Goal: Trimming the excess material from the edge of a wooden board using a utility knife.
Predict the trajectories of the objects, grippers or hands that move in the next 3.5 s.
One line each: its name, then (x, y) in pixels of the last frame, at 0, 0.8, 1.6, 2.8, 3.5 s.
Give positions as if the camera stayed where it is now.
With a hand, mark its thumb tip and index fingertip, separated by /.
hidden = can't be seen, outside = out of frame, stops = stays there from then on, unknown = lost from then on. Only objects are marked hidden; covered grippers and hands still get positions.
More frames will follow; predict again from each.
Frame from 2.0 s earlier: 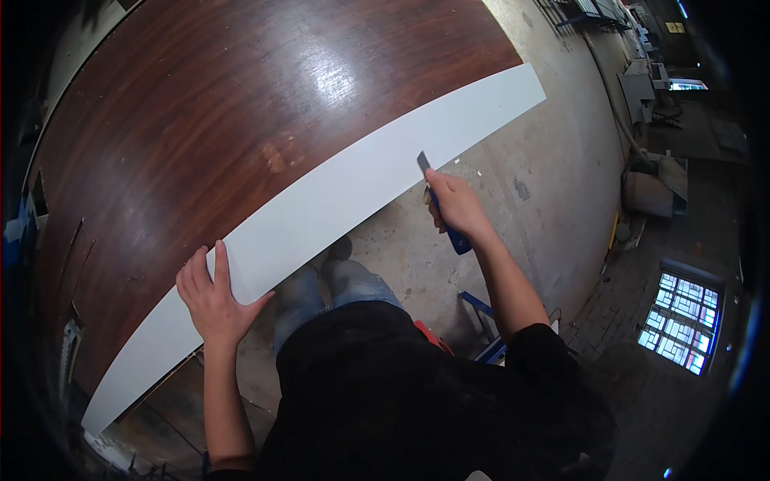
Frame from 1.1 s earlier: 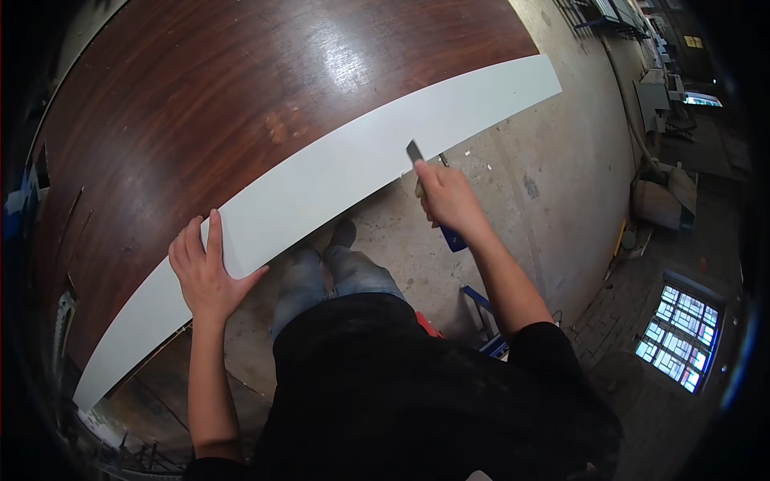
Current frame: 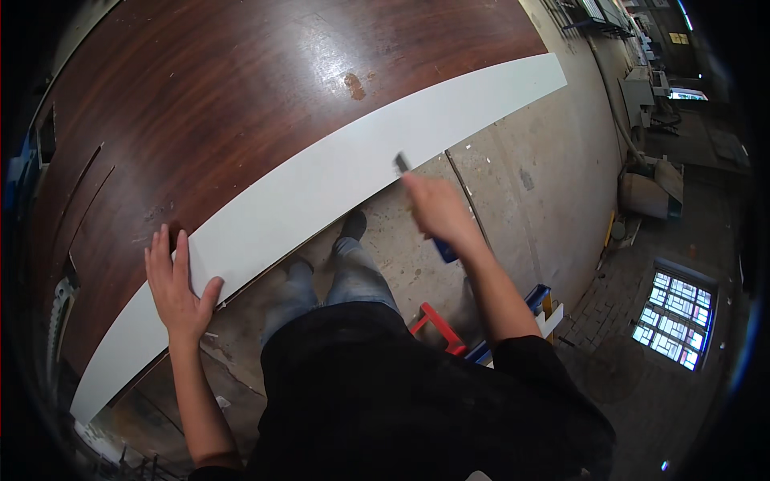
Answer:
blue-handled utility knife: (426, 209) (335, 268) (323, 277) (265, 322) (259, 325)
long white board: (295, 198) (256, 228) (224, 257) (182, 291) (165, 303)
left hand: (225, 275)/(186, 228) (217, 265)/(186, 224) (156, 345)/(117, 309) stops
right hand: (410, 169)/(416, 201) (315, 235)/(337, 256) (293, 247)/(309, 277) (239, 286)/(258, 313) (229, 293)/(247, 317)

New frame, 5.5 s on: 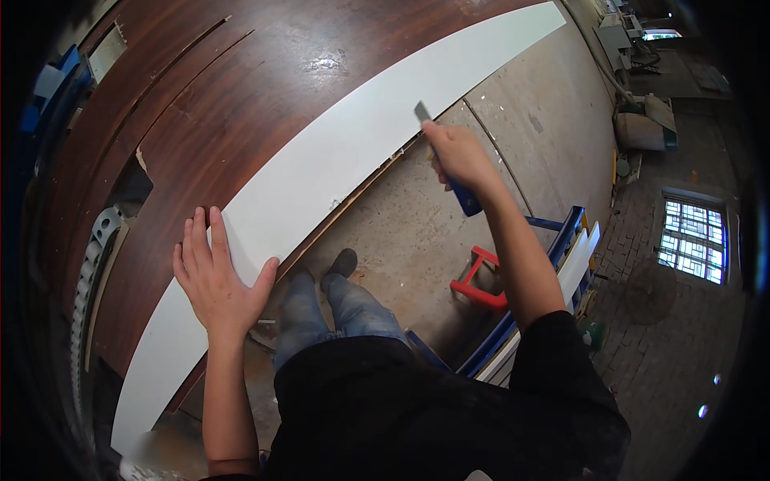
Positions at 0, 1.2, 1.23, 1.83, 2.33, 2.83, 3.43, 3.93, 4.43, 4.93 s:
blue-handled utility knife: (448, 161) (426, 182) (433, 174) (401, 212) (372, 235) (384, 226) (351, 263) (370, 243) (335, 281) (409, 323)
long white board: (307, 174) (302, 181) (303, 179) hidden hidden hidden (287, 198) (284, 200) (290, 194) (319, 156)
right hand: (409, 140)/(423, 172) (399, 146)/(414, 179) (400, 146)/(414, 179) (372, 175)/(389, 208) (351, 192)/(371, 216) (350, 197)/(366, 231) (326, 219)/(345, 247) (340, 207)/(356, 237) (310, 248)/(328, 279) (414, 287)/(399, 311)

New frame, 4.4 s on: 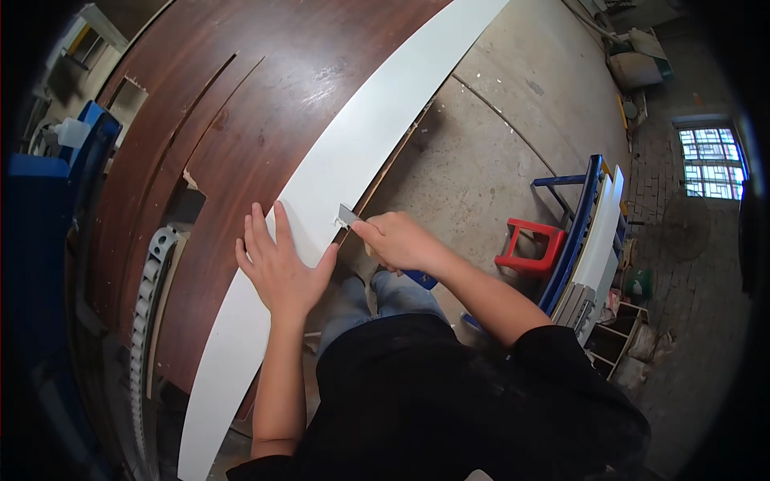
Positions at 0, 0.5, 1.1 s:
blue-handled utility knife: (385, 247) (460, 280) (471, 226)
long white board: (330, 178) (347, 143) (387, 84)
left hand: (327, 248)/(277, 202) (329, 229)/(312, 187) (376, 147)/(383, 119)
right hand: (357, 220)/(378, 248) (456, 245)/(448, 272) (465, 189)/(458, 215)

